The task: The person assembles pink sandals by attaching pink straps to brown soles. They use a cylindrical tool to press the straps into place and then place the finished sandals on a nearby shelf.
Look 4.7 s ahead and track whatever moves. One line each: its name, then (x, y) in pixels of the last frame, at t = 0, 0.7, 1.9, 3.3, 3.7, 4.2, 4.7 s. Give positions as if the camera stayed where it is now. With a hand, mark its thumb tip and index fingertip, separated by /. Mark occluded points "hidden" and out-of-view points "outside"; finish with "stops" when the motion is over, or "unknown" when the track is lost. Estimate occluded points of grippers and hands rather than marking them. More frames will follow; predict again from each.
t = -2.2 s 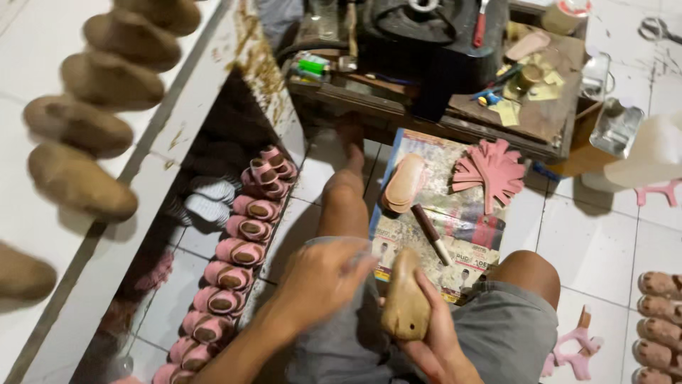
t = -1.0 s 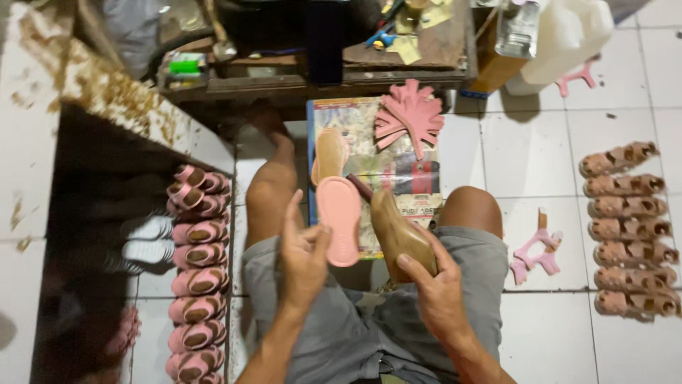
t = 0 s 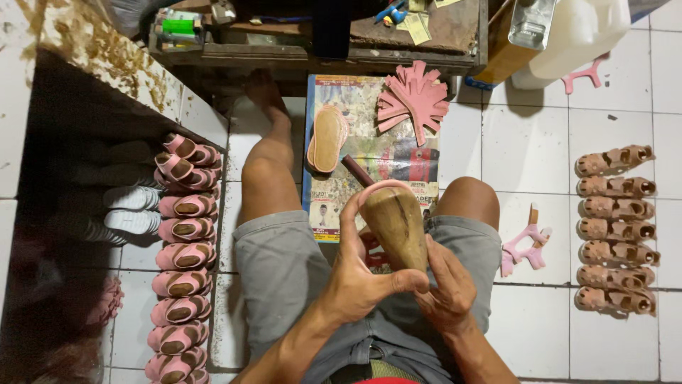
wooden shoe last: (396, 229) (360, 212) (413, 141) (389, 217) (379, 253) (373, 322) (369, 353)
pink insole with brown underside: (375, 198) (376, 200) hidden (416, 236) (361, 247) (363, 269) hidden
pink multi-strap toe upper: (413, 100) (413, 100) (397, 112) (441, 231) (431, 247) (375, 299) (368, 324)
stack of pink toe uppers: (412, 101) (412, 101) (394, 112) (399, 135) stops
left hand: (417, 281)/(366, 192) (369, 233)/(344, 182) (436, 153)/(405, 111) (404, 249)/(364, 178) (393, 283)/(367, 201) (387, 380)/(394, 296) outside/(391, 320)
right hand: (407, 268)/(428, 238) (395, 140)/(413, 111) (430, 104)/(423, 103) (416, 272)/(437, 234) (430, 254)/(435, 242) (386, 312)/(396, 237) (379, 340)/(370, 306)

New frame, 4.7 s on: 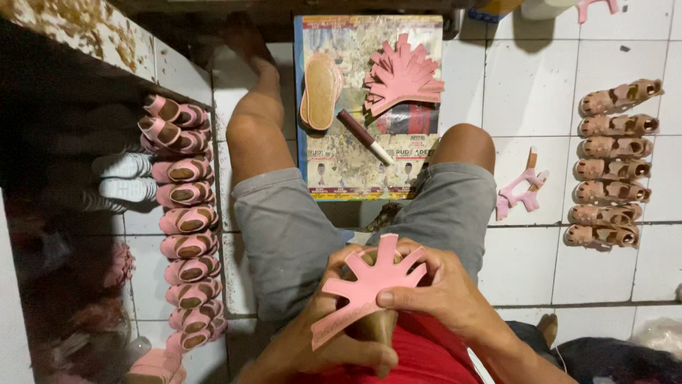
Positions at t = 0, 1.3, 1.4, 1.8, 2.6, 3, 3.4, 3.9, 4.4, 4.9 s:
wooden shoe last: (375, 309) (371, 341) (370, 342) (369, 340) (363, 353) (353, 362) (347, 362) (337, 380) (371, 355) (386, 356)
pink insole with brown underside: hidden hidden hidden hidden hidden (341, 310) (330, 307) (321, 327) (347, 315) (375, 301)
pink multi-strap toe upper: (373, 284) (366, 312) (364, 310) (367, 305) (357, 323) (339, 336) (329, 334) (319, 356) (363, 332) (389, 326)
left hand: (385, 369)/(395, 280) (364, 339)/(360, 303) (365, 338)/(361, 303) (365, 337)/(361, 296) (358, 357)/(349, 307) (336, 366)/(324, 309) (325, 361)/(326, 304) outside/(306, 327) (363, 365)/(352, 308) (370, 346)/(361, 307)
right hand: (384, 298)/(374, 266) (378, 334)/(365, 300) (377, 333)/(365, 302) (378, 331)/(364, 296) (375, 351)/(357, 271) (382, 349)/(369, 335) (380, 333)/(373, 339) (367, 353)/(354, 334) (397, 345)/(371, 263) (404, 342)/(377, 304)

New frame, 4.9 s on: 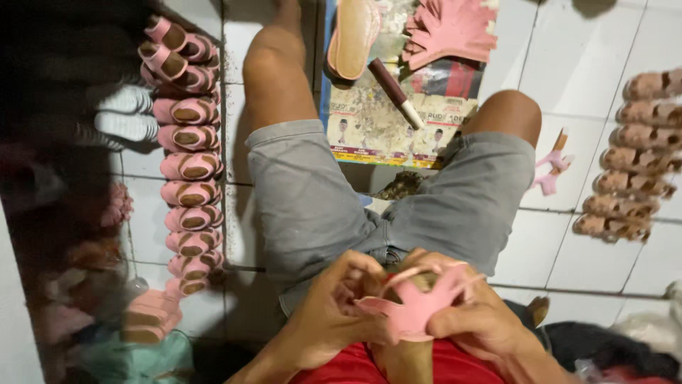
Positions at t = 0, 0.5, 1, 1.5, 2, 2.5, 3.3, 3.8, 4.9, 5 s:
wooden shoe last: (410, 336) (427, 331) (376, 292) (419, 337) (438, 364) (416, 333) (389, 340) (391, 339) (398, 355) (399, 361)
pink insole with brown underside: (403, 277) (401, 312) (398, 313) (396, 313) (453, 362) (413, 303) (401, 297) (394, 294) hidden hidden
pink multi-strap toe upper: (418, 306) (445, 297) (377, 252) (437, 310) (414, 371) (397, 346) (401, 317) (401, 321) (410, 352) (413, 355)
left hand: (395, 324)/(386, 281) (396, 297)/(401, 299) (347, 261)/(370, 240) (389, 300)/(393, 307) (400, 367)/(433, 333) (391, 366)/(398, 285) (394, 326)/(389, 294) (399, 335)/(392, 297) (408, 378)/(403, 322) (394, 372)/(400, 335)
right hand: (434, 325)/(401, 279) (469, 306)/(432, 261) (390, 271)/(374, 229) (467, 318)/(433, 287) (510, 383)/(465, 374) (435, 357)/(412, 264) (410, 281)/(409, 272) (396, 275)/(409, 284) (443, 323)/(422, 320) (443, 351)/(423, 334)

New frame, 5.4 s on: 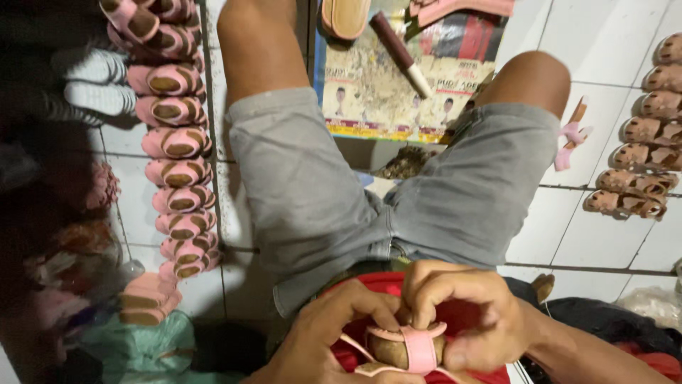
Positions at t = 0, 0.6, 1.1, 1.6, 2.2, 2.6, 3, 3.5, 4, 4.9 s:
wooden shoe last: (403, 357) (366, 332) (389, 365) (383, 331) (384, 331) (385, 337) (437, 383) (412, 334) (431, 346) (423, 357)
pink insole with brown underside: (400, 334) (353, 286) (406, 346) hidden hidden hidden hidden hidden (394, 338) hidden
pink multi-strap toe upper: (416, 357) (363, 321) (373, 363) (385, 321) (386, 323) (388, 330) (439, 381) (421, 322) (437, 347) (430, 353)
left hand: (402, 372)/(385, 323) (341, 334)/(342, 283) outside/(400, 338) (381, 333)/(374, 282) (375, 338)/(374, 282) (381, 346)/(377, 290) outside/(429, 330) (405, 349)/(386, 303) (403, 323)/(444, 265) (400, 337)/(392, 340)
right hand: (451, 359)/(422, 325) (401, 283)/(400, 284) (413, 353)/(330, 255) (443, 303)/(438, 292) (430, 298)/(438, 287) (416, 290)/(418, 300) (452, 379)/(358, 265) (442, 337)/(427, 279) (470, 351)/(448, 294) (445, 371)/(426, 317)

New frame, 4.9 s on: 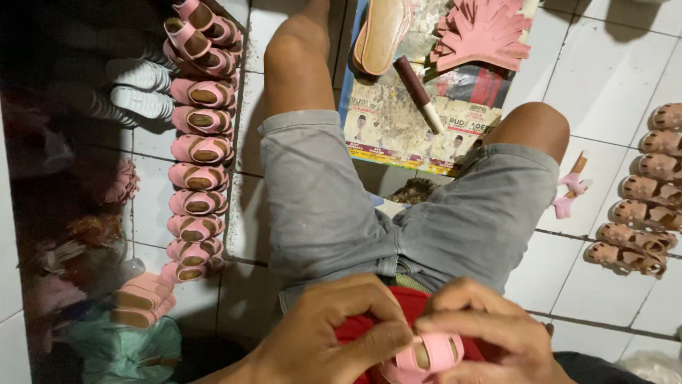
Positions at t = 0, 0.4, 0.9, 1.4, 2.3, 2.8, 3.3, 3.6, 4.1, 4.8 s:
wooden shoe last: (421, 361) (421, 362) (392, 265) (378, 140) (352, 151) (453, 144) (466, 170) (460, 172) (431, 185) (407, 197)
pink multi-strap toe upper: (428, 357) (429, 358) (398, 247) (387, 124) (347, 125) (436, 124) (451, 147) (440, 148) (407, 167) (376, 181)
pink ankle strap piece: hidden hidden (526, 189) (526, 189) (612, 186) (491, 167) (475, 182) (473, 187) (437, 196) (422, 197)
left hand: (402, 336)/(394, 340) (418, 339)/(445, 299) (386, 250)/(388, 231) (388, 150)/(374, 104) (385, 125)/(370, 107) (443, 148)/(442, 127) (472, 202)/(462, 146) (465, 205)/(451, 148) (420, 190)/(424, 162) (408, 221)/(402, 186)
right hand: (441, 380)/(426, 325) (447, 376)/(463, 288) (419, 250)/(431, 205) (539, 190)/(541, 187) (637, 189)/(658, 186) (465, 201)/(499, 183) (463, 222)/(518, 189) (452, 233)/(502, 193) (438, 216)/(468, 181) (417, 241)/(448, 207)

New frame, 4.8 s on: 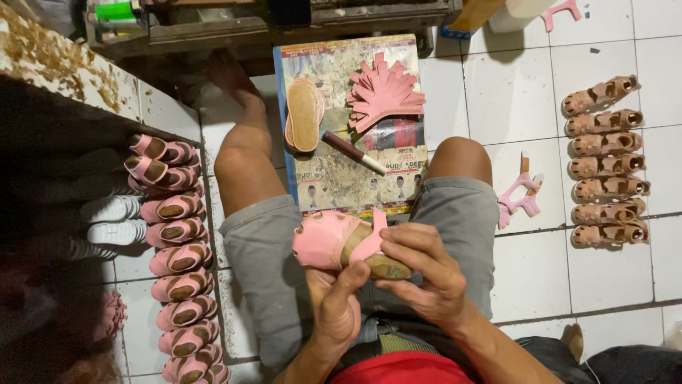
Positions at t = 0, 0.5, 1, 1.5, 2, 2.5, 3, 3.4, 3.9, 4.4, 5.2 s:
wooden shoe last: (354, 245) (344, 239) (348, 243) (358, 187) (365, 181) (270, 237) (278, 233) (278, 237) (282, 236) (300, 253) (301, 256)
pink insole with brown underside: hidden hidden hidden hidden hidden (260, 233) (263, 226) (261, 229) (266, 230) (294, 259) (293, 256)
pink multi-strap toe upper: (324, 240) (314, 237) (318, 237) (352, 166) (369, 161) hidden hidden hidden hidden hidden hidden
pink ankle strap piece: (371, 241) (355, 245) (368, 244) (374, 215) (369, 218) (265, 226) (287, 238) (284, 241) (291, 241) (300, 236) (309, 263)
left hand: (360, 267)/(350, 237) (324, 251)/(339, 232) (362, 279)/(350, 236) (364, 234)/(346, 223) (357, 234)/(336, 224) (273, 245)/(262, 235) (283, 238)/(272, 228) (284, 239)/(272, 233) (287, 242)/(274, 236) (298, 278)/(284, 257) (301, 282)/(285, 273)
right hand: (378, 282)/(387, 244) (371, 264)/(368, 227) (382, 266)/(388, 235) (400, 215)/(388, 205) (387, 220)/(383, 211) (285, 243)/(266, 216) (280, 230)/(284, 217) (272, 216)/(269, 213) (280, 231)/(284, 219) (299, 275)/(292, 229) (287, 240)/(286, 232)

